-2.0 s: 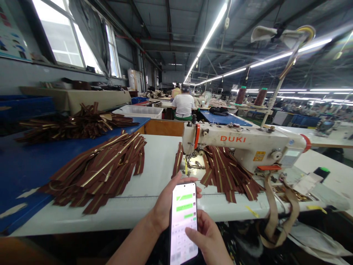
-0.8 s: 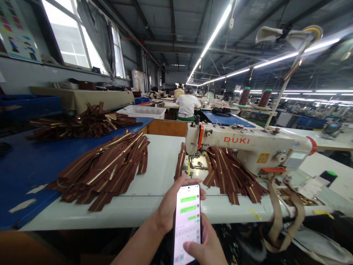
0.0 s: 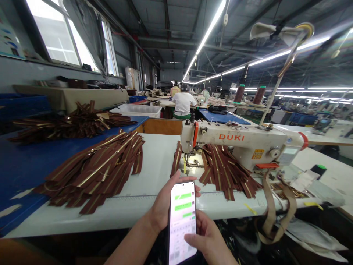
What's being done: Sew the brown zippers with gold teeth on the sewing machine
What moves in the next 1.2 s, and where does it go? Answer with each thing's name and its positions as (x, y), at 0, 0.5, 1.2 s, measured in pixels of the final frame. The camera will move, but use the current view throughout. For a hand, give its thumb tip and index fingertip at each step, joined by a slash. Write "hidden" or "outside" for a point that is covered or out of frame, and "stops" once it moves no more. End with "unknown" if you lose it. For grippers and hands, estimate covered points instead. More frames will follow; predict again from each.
right hand: (183, 240)/(181, 216) (180, 231)/(181, 214) (175, 246)/(181, 213)

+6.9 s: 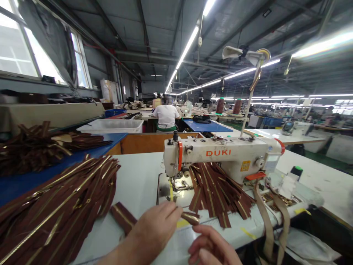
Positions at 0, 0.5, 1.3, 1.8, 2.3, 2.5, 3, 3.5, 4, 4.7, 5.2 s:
brown zipper with gold teeth: (152, 225) (177, 263) (120, 229) (119, 230) (123, 227) (123, 227) (124, 226) (126, 225) (127, 232) (168, 238) (168, 237)
left hand: (173, 216)/(181, 213) (191, 248)/(201, 228) (118, 224)/(116, 233) (164, 211)/(171, 209) (164, 206)/(171, 208) (164, 206)/(171, 207) (164, 205)/(171, 207) (163, 207)/(173, 205) (166, 210)/(174, 209) (164, 219)/(177, 210) (159, 222)/(176, 211)

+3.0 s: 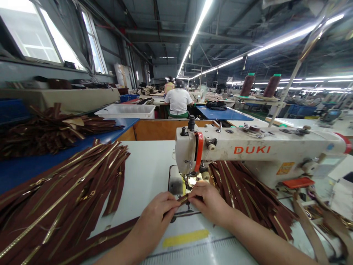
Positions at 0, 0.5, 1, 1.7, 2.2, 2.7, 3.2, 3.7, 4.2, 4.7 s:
brown zipper with gold teeth: (128, 228) (130, 228) (131, 237) (180, 247) (180, 245) (184, 242) (184, 238) (187, 231) (188, 224) (188, 225)
left hand: (174, 207)/(183, 208) (174, 209)/(186, 206) (177, 212)/(186, 211) (175, 222)/(191, 213) (169, 225)/(189, 212) (177, 216)/(189, 206) (176, 215)/(189, 205) (178, 205)/(190, 196) (179, 200)/(191, 193) (181, 200)/(191, 193)
right hand: (191, 199)/(188, 204) (193, 198)/(191, 203) (192, 197)/(190, 201) (189, 197)/(187, 200) (191, 194)/(188, 198) (193, 216)/(190, 218) (193, 218)/(192, 219) (192, 208)/(193, 209) (193, 200)/(193, 202) (193, 201)/(193, 203)

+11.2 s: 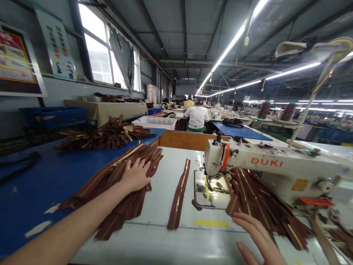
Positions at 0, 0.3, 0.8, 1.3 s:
pile of brown zippers: (116, 185) (121, 182) (128, 181) (128, 181)
left hand: (147, 176)/(149, 162) (146, 173)/(149, 162) (197, 192)/(200, 182) (212, 170)/(213, 167)
right hand: (242, 244)/(232, 222) (234, 236)/(225, 223) (233, 218)/(227, 216) (244, 215)/(238, 212)

